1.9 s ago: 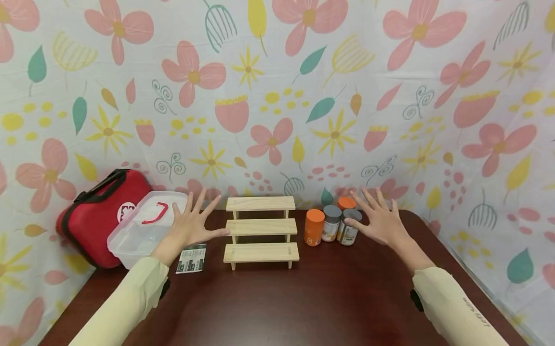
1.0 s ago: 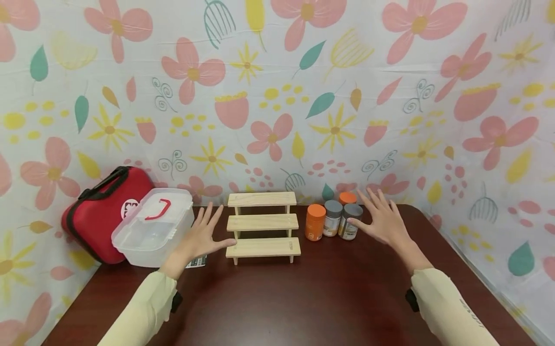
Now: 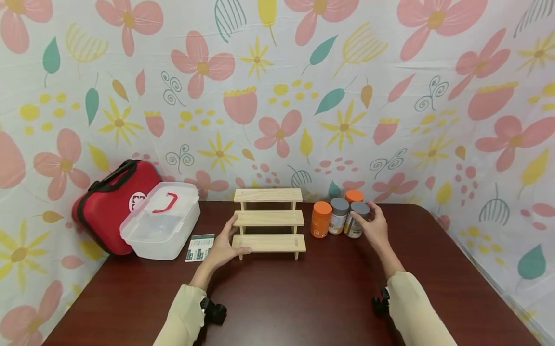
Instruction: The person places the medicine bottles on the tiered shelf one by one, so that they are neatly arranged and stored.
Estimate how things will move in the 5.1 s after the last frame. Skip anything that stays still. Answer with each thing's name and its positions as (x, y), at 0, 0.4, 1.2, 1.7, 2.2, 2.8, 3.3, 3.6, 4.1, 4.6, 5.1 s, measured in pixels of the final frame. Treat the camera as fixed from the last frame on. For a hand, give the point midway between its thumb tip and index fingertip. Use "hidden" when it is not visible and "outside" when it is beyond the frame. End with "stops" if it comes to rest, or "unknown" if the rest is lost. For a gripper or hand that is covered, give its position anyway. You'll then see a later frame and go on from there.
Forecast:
white medicine bottle with gray cap: (356, 220) (356, 220) (356, 220) (362, 205) (357, 192) (336, 177) (302, 168) (289, 167) (263, 175) (257, 180) (256, 180)
right hand: (370, 206) (369, 206) (370, 205) (375, 191) (370, 175) (347, 160) (313, 151) (299, 150) (273, 158) (265, 164) (263, 166)

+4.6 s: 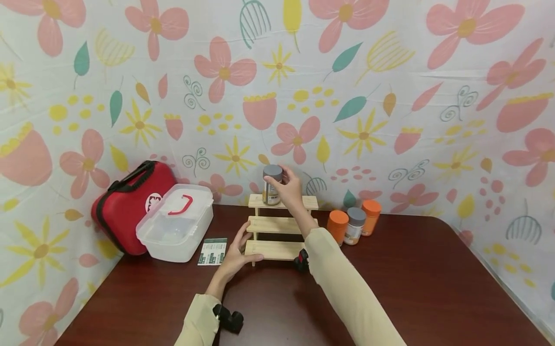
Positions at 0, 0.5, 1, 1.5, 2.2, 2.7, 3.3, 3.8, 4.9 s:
right hand: (282, 169) (279, 172) (284, 177) (297, 181) (320, 185) (343, 187) (375, 188) (387, 194) (385, 202)

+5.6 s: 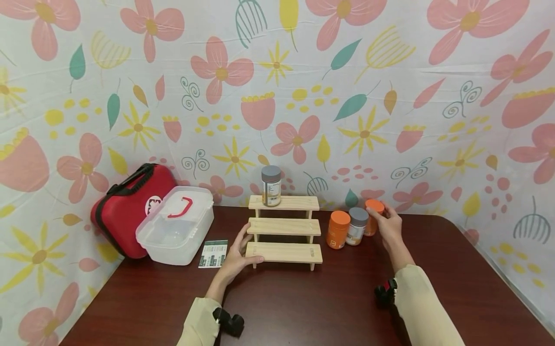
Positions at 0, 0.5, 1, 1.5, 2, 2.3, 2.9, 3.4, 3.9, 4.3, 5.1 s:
orange medicine bottle: (372, 217) (378, 214) (383, 205) (383, 194) (368, 184) (354, 180) (321, 180) (301, 185) stops
right hand: (386, 203) (393, 198) (398, 188) (398, 179) (381, 168) (367, 164) (333, 164) (313, 170) (309, 171) (310, 174) (325, 178)

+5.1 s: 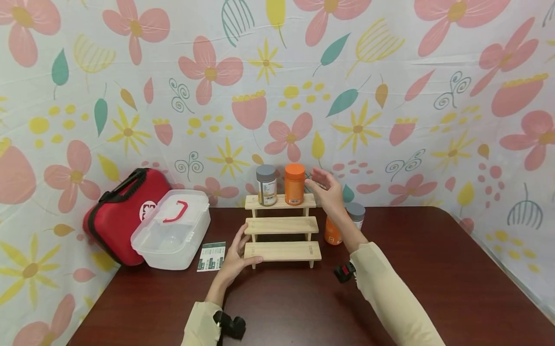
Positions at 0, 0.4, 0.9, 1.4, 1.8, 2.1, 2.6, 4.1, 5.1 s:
white medicine bottle with gray cap: (356, 217) (356, 217) (356, 217) (356, 217) (356, 217) (356, 217) (352, 221) (353, 220) (366, 208)
right hand: (319, 175) (329, 175) (348, 180) (365, 191) (370, 200) (373, 204) (371, 206) (367, 208) (383, 196)

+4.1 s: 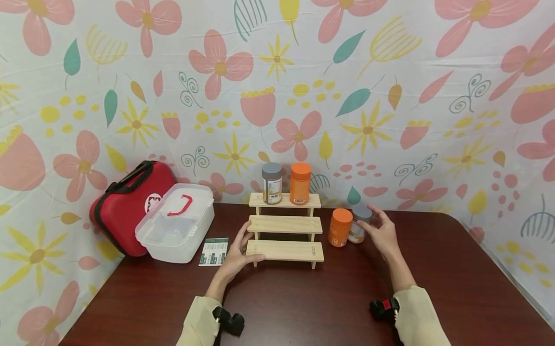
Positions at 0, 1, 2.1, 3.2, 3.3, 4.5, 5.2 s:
white medicine bottle with gray cap: (359, 224) (374, 212) (344, 198) (278, 206) (277, 208) (269, 209) (269, 209)
right hand: (373, 211) (390, 200) (360, 185) (293, 194) (290, 195) (281, 196) (284, 197)

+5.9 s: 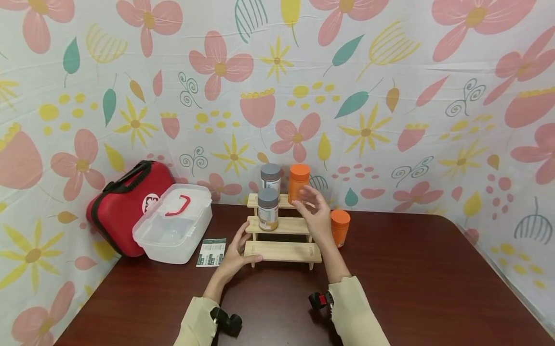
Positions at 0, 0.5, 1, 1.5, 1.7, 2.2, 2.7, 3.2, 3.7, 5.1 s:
orange medicine bottle: (339, 229) (339, 229) (339, 229) (339, 229) (339, 229) (338, 231) (338, 229) (338, 229) (343, 218) (301, 209)
right hand: (308, 193) (340, 194) (358, 197) (354, 207) (352, 211) (349, 215) (349, 217) (350, 215) (356, 204) (313, 198)

